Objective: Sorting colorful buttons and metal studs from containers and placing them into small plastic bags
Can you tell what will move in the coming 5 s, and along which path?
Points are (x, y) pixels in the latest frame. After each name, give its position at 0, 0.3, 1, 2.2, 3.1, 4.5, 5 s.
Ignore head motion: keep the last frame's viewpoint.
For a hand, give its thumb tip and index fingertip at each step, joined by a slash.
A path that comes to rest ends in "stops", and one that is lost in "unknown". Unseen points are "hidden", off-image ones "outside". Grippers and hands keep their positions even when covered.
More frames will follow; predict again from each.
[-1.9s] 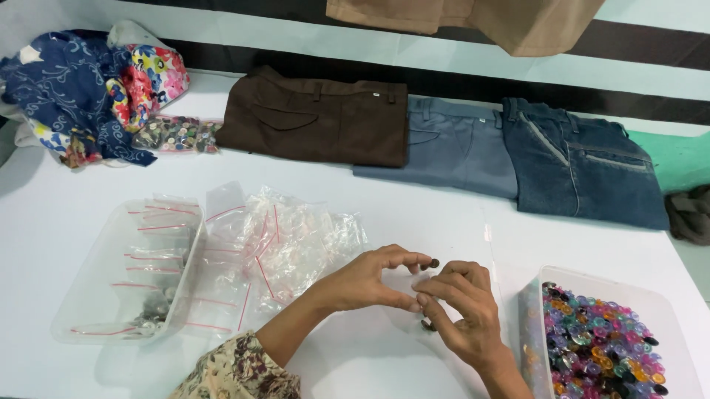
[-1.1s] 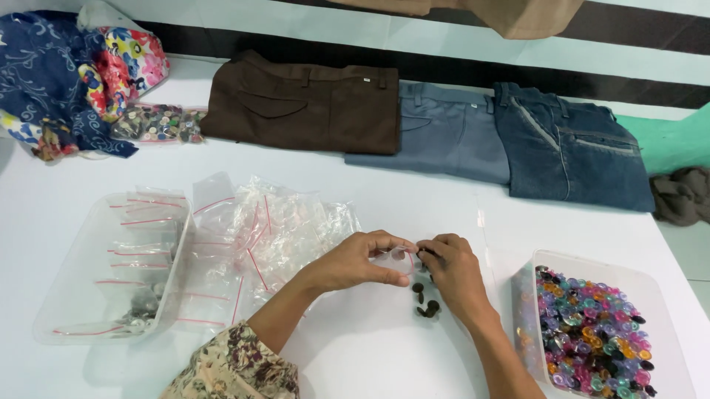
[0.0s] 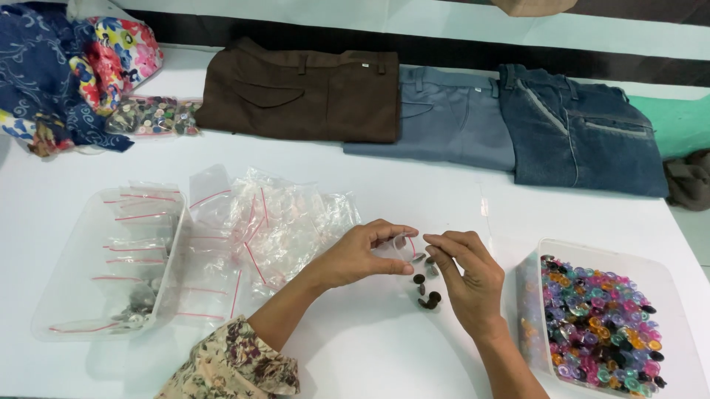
dark metal stud: (418, 278) (418, 278) (418, 278) (418, 278) (427, 248) hidden hidden
small bunch of dark metal studs: (423, 297) (423, 297) (423, 297) (423, 297) (423, 297) (417, 282) (429, 257)
right hand: (432, 249)/(429, 237) (434, 252)/(429, 240) (426, 258)/(423, 252) (440, 253)/(435, 247) (433, 251)/(430, 243) (418, 288)/(407, 280) (425, 271)/(422, 246)

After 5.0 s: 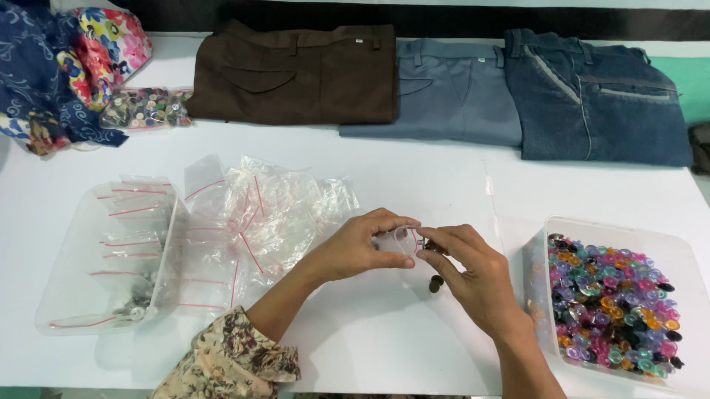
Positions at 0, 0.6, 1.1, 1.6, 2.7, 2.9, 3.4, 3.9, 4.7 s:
small clear zip bag with red seal: (398, 242) (398, 242) (394, 234) (399, 242) (397, 237) (395, 236) (396, 236) (392, 241) (428, 228)
small bunch of dark metal studs: (426, 243) (406, 246) hidden hidden hidden hidden hidden hidden hidden
pair of dark metal studs: (436, 284) (436, 284) (433, 271) (430, 257) hidden hidden hidden hidden hidden
left hand: (412, 263)/(421, 227) (412, 263)/(420, 229) (406, 257)/(414, 222) (411, 266)/(422, 230) (409, 264)/(411, 224) (407, 263)/(410, 222) (409, 265)/(411, 222) (402, 233)/(417, 209) (423, 263)/(430, 241)
right hand: (423, 257)/(419, 231) (425, 256)/(421, 232) (422, 292)/(414, 293) (436, 261)/(429, 254) (451, 227)/(444, 210) (443, 233)/(435, 230) (442, 238)/(420, 234) (437, 236)/(434, 211) (436, 236)/(442, 230)

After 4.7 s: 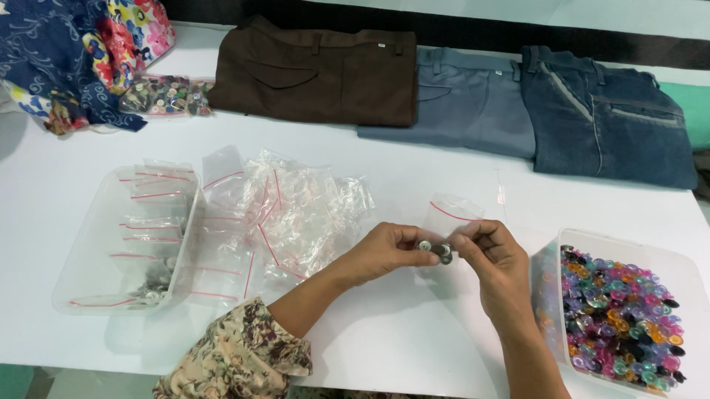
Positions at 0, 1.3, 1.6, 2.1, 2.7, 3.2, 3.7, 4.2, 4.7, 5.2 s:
small clear zip bag with red seal: (446, 231) (444, 234) (443, 237) (447, 241) (441, 239) (438, 244) (427, 247) (352, 283) (156, 300) (43, 319)
left hand: (440, 263)/(446, 243) (435, 246)/(436, 238) (435, 249)/(433, 237) (436, 254)/(435, 248) (432, 243)/(437, 241) (434, 242)/(433, 241) (435, 239)/(432, 240) (212, 247)/(219, 233) (87, 315)/(103, 292) (69, 332)/(72, 303)
right hand: (454, 239)/(460, 233) (451, 242)/(450, 234) (437, 246)/(440, 242) (453, 239)/(453, 239) (456, 242)/(452, 236) (450, 245)/(446, 242) (451, 240)/(449, 234) (385, 262)/(381, 262) (200, 260)/(200, 254) (86, 282)/(83, 274)

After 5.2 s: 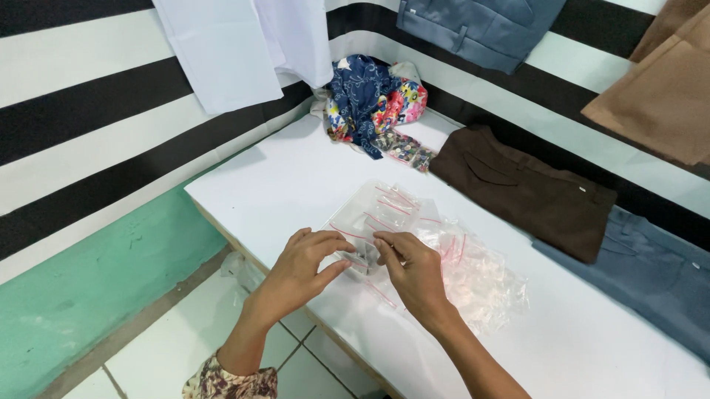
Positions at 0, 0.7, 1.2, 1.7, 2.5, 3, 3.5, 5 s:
left hand: (350, 263)/(354, 247) outside outside outside outside outside outside (603, 396)/outside
right hand: (378, 242)/(375, 236) outside outside outside outside outside outside outside

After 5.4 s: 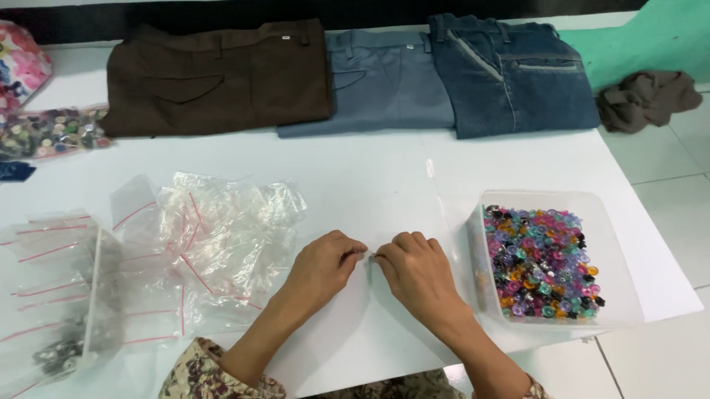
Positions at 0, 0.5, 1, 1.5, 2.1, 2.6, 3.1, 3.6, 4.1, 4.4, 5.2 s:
left hand: (355, 255)/(362, 250) (389, 241)/(409, 229) (502, 258)/(515, 264) (512, 251)/(522, 251) (529, 256)/(528, 259) (519, 274)/(516, 275) (518, 277)/(516, 266) (535, 244)/(544, 242) (560, 250)/(561, 232) (552, 232)/(560, 216) (548, 234)/(563, 230)
right hand: (383, 258)/(384, 257) (435, 307)/(439, 293) (547, 264)/(559, 280) (542, 273)/(544, 272) (548, 275)/(530, 281) (549, 283)/(546, 289) (543, 286)/(536, 282) (534, 285)/(528, 279) (553, 258)/(549, 239) (553, 257)/(550, 241) (529, 272)/(519, 272)

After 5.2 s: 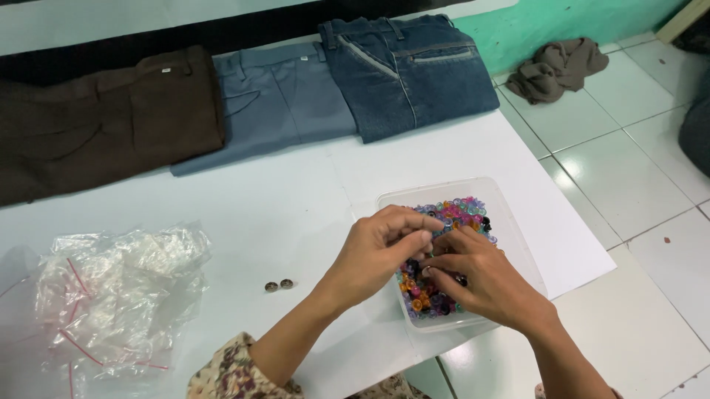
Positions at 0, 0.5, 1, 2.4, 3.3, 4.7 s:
silver metal stud: (426, 270) (409, 261) (281, 306) (288, 296) stops
silver metal stud: hidden hidden hidden (420, 241) (414, 253) (415, 257)
left hand: (425, 235)/(441, 227) (272, 310)/(280, 308) (272, 309)/(278, 306) (417, 245)/(424, 233) (417, 261)/(432, 251) (411, 260)/(428, 252)
right hand: (427, 272)/(423, 272) (422, 268)/(417, 251) (294, 304)/(292, 298) (435, 244)/(435, 235) (453, 280)/(448, 274) (462, 269)/(441, 263)

